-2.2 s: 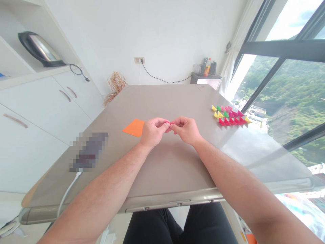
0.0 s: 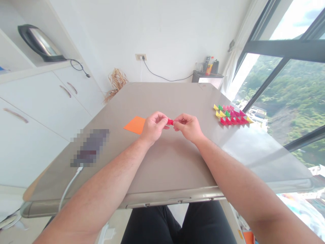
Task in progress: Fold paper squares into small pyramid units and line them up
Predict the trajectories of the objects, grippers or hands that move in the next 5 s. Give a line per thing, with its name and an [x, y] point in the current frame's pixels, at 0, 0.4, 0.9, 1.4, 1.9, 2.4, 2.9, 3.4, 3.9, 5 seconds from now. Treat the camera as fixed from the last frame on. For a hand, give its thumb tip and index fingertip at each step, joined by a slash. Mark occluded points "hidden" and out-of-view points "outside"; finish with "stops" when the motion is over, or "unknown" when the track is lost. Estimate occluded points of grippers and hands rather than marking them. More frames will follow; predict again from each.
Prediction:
right hand: [174, 124]/[175, 125] [173, 125]/[172, 127] [175, 125]/[173, 127] [175, 125]/[175, 125] [179, 121]/[181, 120] [173, 125]/[173, 125] [174, 124]/[178, 122] stops

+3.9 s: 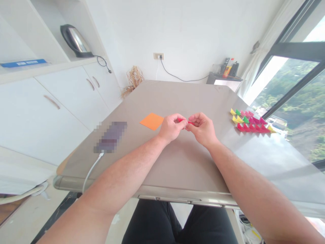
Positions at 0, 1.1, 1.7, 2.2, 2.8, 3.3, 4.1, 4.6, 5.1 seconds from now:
right hand: [186, 125]/[192, 121] [192, 123]/[191, 122] [189, 124]/[189, 122] [190, 124]/[188, 124] [192, 125]/[189, 124] [188, 124]/[188, 125] [188, 124]/[186, 129] stops

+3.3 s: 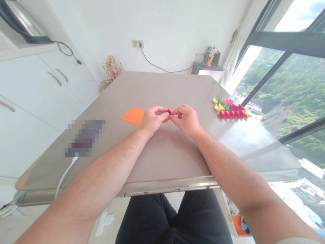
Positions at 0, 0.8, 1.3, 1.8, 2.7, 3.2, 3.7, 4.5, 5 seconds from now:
red folded paper unit: [170, 113] [169, 115] [169, 115] [170, 117] [171, 117] [169, 115] [166, 113] [210, 97] [211, 101]
left hand: [171, 114]/[169, 112] [169, 109]/[169, 114] [170, 108]/[171, 114] [170, 110]/[171, 113] [171, 116]/[174, 113] [169, 111]/[171, 112] [163, 107]/[166, 109] [172, 117]/[171, 116] [172, 118]/[171, 118]
right hand: [172, 116]/[172, 117] [172, 116]/[171, 121] [171, 115]/[171, 122] [172, 116]/[172, 123] [173, 117]/[173, 124] [172, 117]/[170, 120] [173, 116]/[169, 118] [215, 101]/[211, 100] [216, 103]/[213, 102]

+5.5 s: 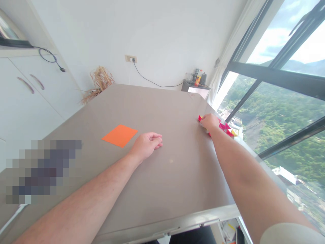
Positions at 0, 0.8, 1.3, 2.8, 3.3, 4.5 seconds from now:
orange paper square: [121, 136] [121, 136] [121, 136] [121, 136] [121, 136] [128, 136]
left hand: [163, 140]/[162, 138] [162, 139]/[162, 138] [162, 139]/[162, 138] [162, 139]/[162, 139] [163, 139]/[162, 139] [128, 142]/[124, 135]
right hand: [204, 122]/[202, 122] [203, 121]/[201, 119] [209, 121]/[207, 119] [207, 122]/[206, 121] [204, 118]/[202, 117] [135, 138]/[137, 132]

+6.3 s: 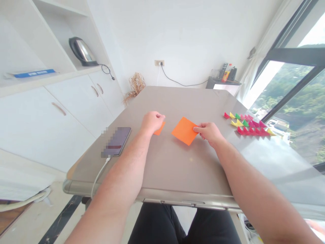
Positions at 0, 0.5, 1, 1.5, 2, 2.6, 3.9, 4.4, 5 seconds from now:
orange paper square: [185, 131] [184, 123] [188, 122] [193, 121] [191, 123] [190, 123] [191, 123] [190, 123] [196, 139]
left hand: [168, 119]/[164, 121] [179, 122]/[176, 121] [183, 123]/[182, 121] [188, 121]/[184, 121] [184, 119]/[182, 121] [184, 119]/[182, 121] [184, 118]/[182, 121] [184, 118]/[182, 121] [191, 129]/[188, 132]
right hand: [194, 130]/[197, 131] [196, 128]/[191, 118] [194, 124]/[194, 125] [198, 121]/[199, 125] [196, 123]/[198, 126] [196, 123]/[198, 127] [195, 123]/[198, 127] [195, 123]/[198, 127] [191, 133]/[194, 134]

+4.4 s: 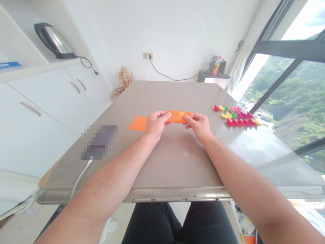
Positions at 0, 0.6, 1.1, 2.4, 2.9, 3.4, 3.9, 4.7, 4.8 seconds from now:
orange paper square: [178, 117] [184, 133] [183, 126] [182, 123] [181, 125] [181, 124] [182, 123] [184, 119] [183, 120]
left hand: [172, 113]/[170, 116] [180, 124]/[177, 127] [178, 118]/[176, 121] [179, 117]/[177, 121] [174, 116]/[172, 117] [182, 120]/[181, 122] [183, 120]/[182, 123] [183, 124]/[182, 126] [183, 124]/[182, 127]
right hand: [184, 117]/[187, 122] [180, 127]/[183, 129] [182, 120]/[187, 124] [183, 117]/[186, 122] [181, 119]/[185, 124] [182, 118]/[186, 122] [183, 116]/[188, 121] [186, 113]/[189, 118] [186, 113]/[189, 118]

